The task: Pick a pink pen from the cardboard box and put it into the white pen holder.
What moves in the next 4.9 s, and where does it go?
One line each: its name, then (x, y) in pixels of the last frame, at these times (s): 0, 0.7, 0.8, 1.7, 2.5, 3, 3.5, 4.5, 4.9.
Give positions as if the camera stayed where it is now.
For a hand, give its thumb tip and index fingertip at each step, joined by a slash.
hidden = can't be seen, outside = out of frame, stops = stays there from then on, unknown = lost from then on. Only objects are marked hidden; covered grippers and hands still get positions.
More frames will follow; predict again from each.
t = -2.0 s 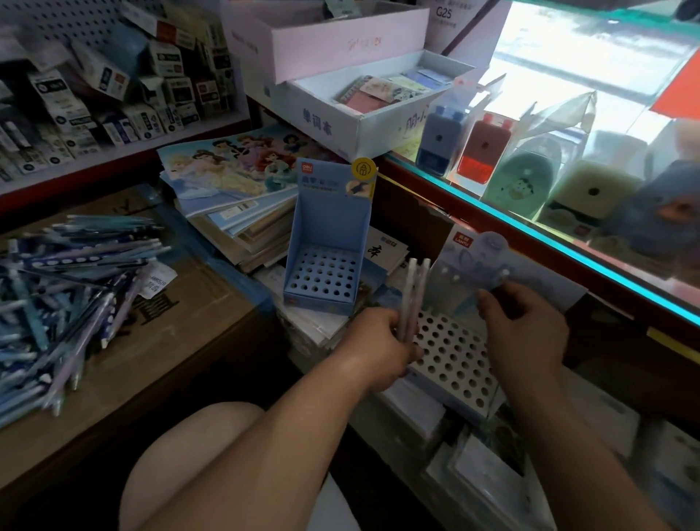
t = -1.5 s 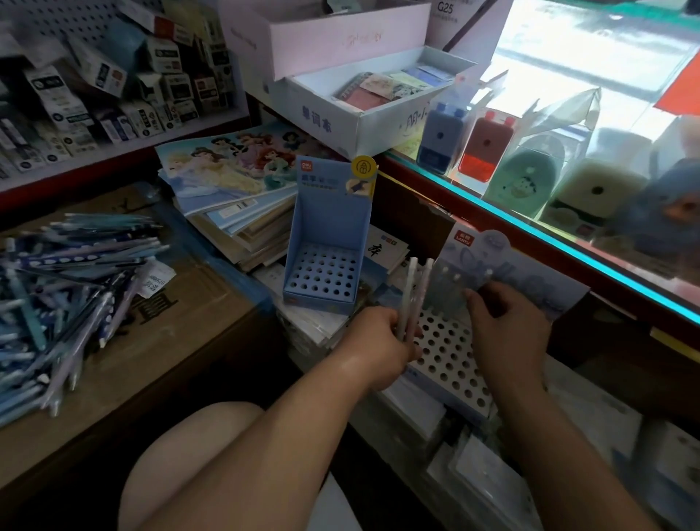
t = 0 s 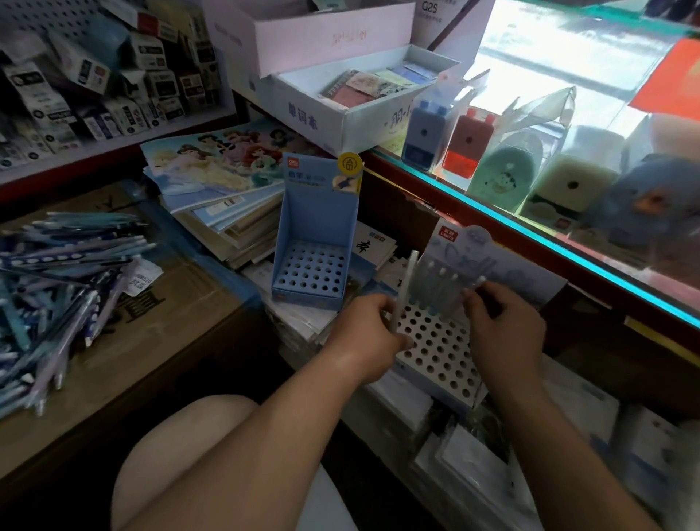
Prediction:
pale translucent pen: (404, 291) (424, 296) (435, 301) (477, 306) (469, 306) (470, 306) hidden hidden hidden
pink pen: (57, 348) (57, 348) (57, 348) (57, 348) (57, 348) (57, 348) (37, 357) (8, 371) outside
left hand: (414, 340)/(407, 311) (416, 336)/(413, 314) (421, 338)/(421, 318) (425, 356)/(417, 337) (412, 358)/(414, 337) (413, 349)/(415, 321) (59, 318)/(36, 291) outside outside
right hand: (472, 292)/(468, 284) (462, 301)/(453, 299) (458, 303)/(452, 296) (479, 305)/(480, 296) (472, 295)/(474, 303) (469, 302)/(477, 324) (191, 316)/(194, 264) (46, 353)/(41, 345) (45, 340)/(32, 341)

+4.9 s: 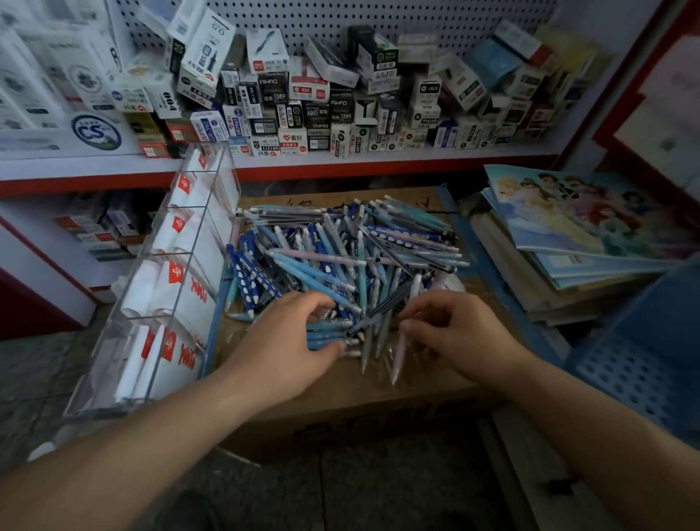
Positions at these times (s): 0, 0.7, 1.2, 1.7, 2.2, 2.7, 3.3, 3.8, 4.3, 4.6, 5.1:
pink pen: (406, 328) (346, 318) (348, 318) (355, 320) (355, 317) (348, 317) (355, 318) (352, 345) (280, 347) (273, 345) (290, 338)
pink pen: hidden (429, 299) (427, 302) (401, 313) (364, 306) (361, 310) (368, 313) (364, 338) (288, 339) (278, 337) (295, 330)
pink pen: hidden hidden (419, 266) (419, 266) (419, 266) (425, 269) (480, 277) (378, 335) (297, 341) (286, 339) (303, 332)
light blue pen: (313, 272) (313, 272) (313, 272) (313, 272) (313, 272) (313, 272) (313, 272) (313, 272) (313, 272) (322, 276) (349, 344)
left hand: (349, 339)/(342, 295) (354, 349)/(355, 335) (355, 348)/(358, 333) (363, 338)/(365, 335) (363, 339)/(368, 324) (363, 343)/(368, 325) (373, 341)/(377, 323) (365, 370)/(377, 352) (304, 368)/(308, 344) (299, 366)/(300, 339) (312, 360)/(320, 331)
right hand: (405, 322)/(399, 318) (415, 308)/(426, 313) (420, 326)/(426, 320) (393, 349)/(391, 353) (361, 353)/(368, 344) (448, 280)/(454, 270) (516, 242)/(507, 254) (374, 286)/(377, 295) (335, 308)/(352, 304) (349, 271)/(357, 272) (351, 291)/(340, 283)

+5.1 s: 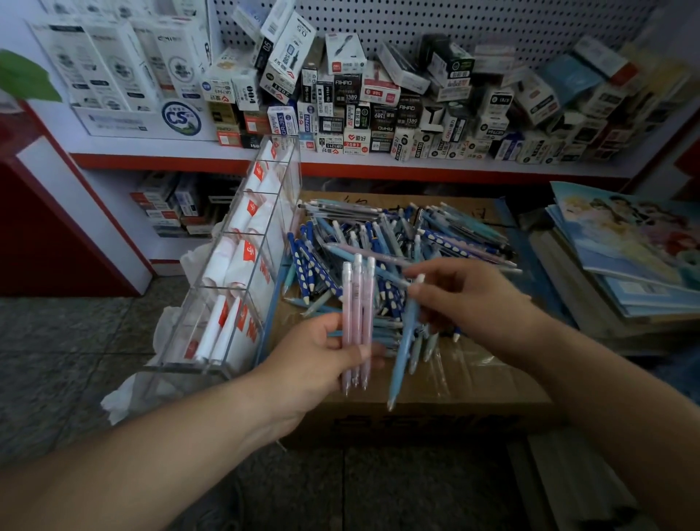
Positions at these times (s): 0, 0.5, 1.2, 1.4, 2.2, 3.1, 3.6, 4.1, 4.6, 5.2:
pink pen: (347, 327) (354, 338) (335, 320) (334, 319) (682, 344) outside outside outside outside outside
pink pen: (357, 320) (365, 329) (344, 311) (343, 311) outside outside outside outside outside outside
pink pen: (367, 322) (374, 330) (353, 311) (352, 312) outside outside outside outside outside outside
light blue pen: (406, 340) (383, 340) (363, 317) (362, 317) outside outside outside outside outside outside
pink pen: (372, 254) (372, 254) (374, 253) (388, 240) outside outside outside outside outside outside
left hand: (368, 351)/(377, 325) (377, 373)/(384, 335) (362, 351)/(367, 323) (362, 351)/(366, 323) outside outside outside outside outside outside
right hand: (413, 289)/(403, 281) (386, 281)/(386, 280) (408, 264)/(408, 259) (419, 240)/(415, 245) outside outside outside outside outside outside

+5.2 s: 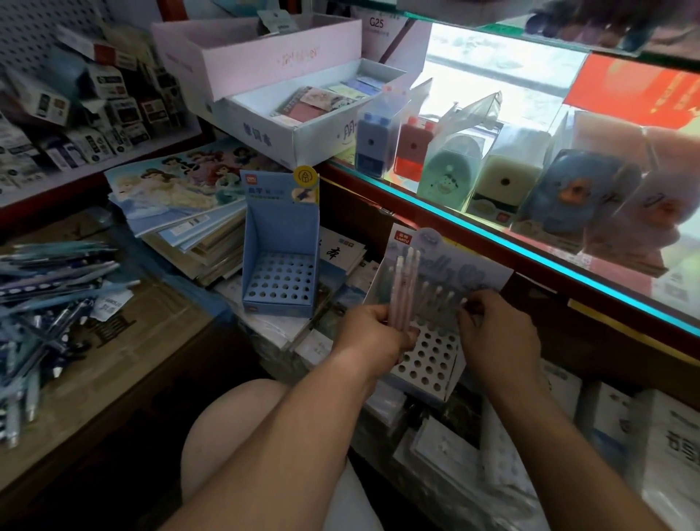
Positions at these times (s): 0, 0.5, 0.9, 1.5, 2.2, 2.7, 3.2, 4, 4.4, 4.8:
pink pen: (395, 296) (431, 319) (393, 290) (394, 291) (387, 292) (344, 294) (348, 287) (389, 282) (403, 290) (392, 296)
pink pen: (404, 289) (441, 313) (399, 285) (410, 286) (408, 289) (394, 284) (383, 286) stops
pink pen: (411, 291) (449, 316) (474, 303) (465, 318) hidden hidden hidden hidden hidden hidden
left hand: (414, 339)/(411, 317) (442, 359)/(448, 342) (414, 330)/(406, 308) (414, 326)/(415, 310) (396, 334)/(402, 314) (351, 328)/(357, 307) (354, 318)/(342, 301) (371, 318)/(366, 288) (359, 330)/(363, 298) (358, 340)/(365, 314)
right hand: (461, 305)/(464, 302) (460, 282)/(453, 278) (484, 284)/(483, 270) (469, 313)/(477, 294) (428, 282)/(426, 276) (397, 276)/(394, 272) (387, 282)/(388, 261) (404, 269)/(395, 266) (409, 279)/(402, 280) (397, 291)/(396, 281)

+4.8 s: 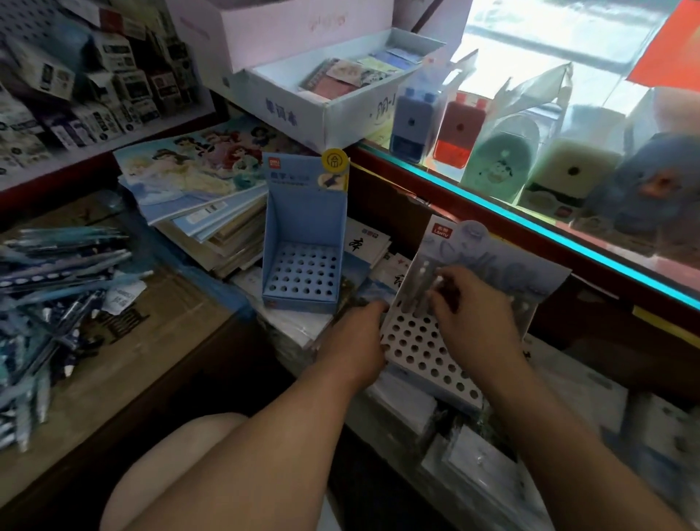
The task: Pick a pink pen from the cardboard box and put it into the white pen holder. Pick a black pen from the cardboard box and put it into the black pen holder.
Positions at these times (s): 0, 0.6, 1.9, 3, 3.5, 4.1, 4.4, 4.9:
black pen with clear barrel: hidden hidden hidden hidden hidden outside (24, 338) (66, 321)
left hand: (388, 341)/(395, 313) (386, 342)/(386, 320) outside outside outside outside outside outside
right hand: (434, 291)/(433, 279) (424, 302)/(433, 308) outside (34, 396)/(13, 396) outside outside (30, 378)/(63, 362) (81, 320)/(80, 318)

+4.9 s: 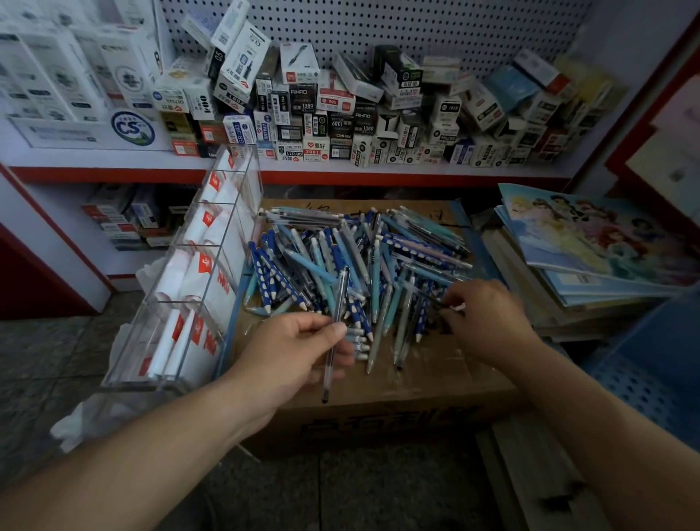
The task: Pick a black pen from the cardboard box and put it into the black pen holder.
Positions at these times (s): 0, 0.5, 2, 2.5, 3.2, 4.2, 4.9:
black pen with clear barrel: (334, 335) (332, 306) (332, 338) (332, 333) (329, 317) (338, 320) (347, 336)
black pen with clear barrel: (443, 303) (396, 343) (342, 336) (343, 331) (345, 314) (355, 318) (356, 332)
black pen with clear barrel: (410, 332) hidden (406, 325) (338, 328) (335, 312) (346, 315) (359, 331)
black pen with clear barrel: hidden hidden hidden hidden (427, 264) (437, 268) (370, 326)
left hand: (339, 331)/(348, 330) (333, 313)/(339, 308) (344, 348)/(354, 335) (344, 338)/(353, 329) (346, 322)/(349, 302) (351, 326)/(359, 309) (365, 349)/(369, 328)
right hand: (443, 306)/(440, 303) (404, 339)/(393, 334) (392, 348)/(418, 337) (388, 341)/(386, 329) (453, 269)/(448, 263) (464, 253)/(462, 254) (381, 279)/(382, 291)

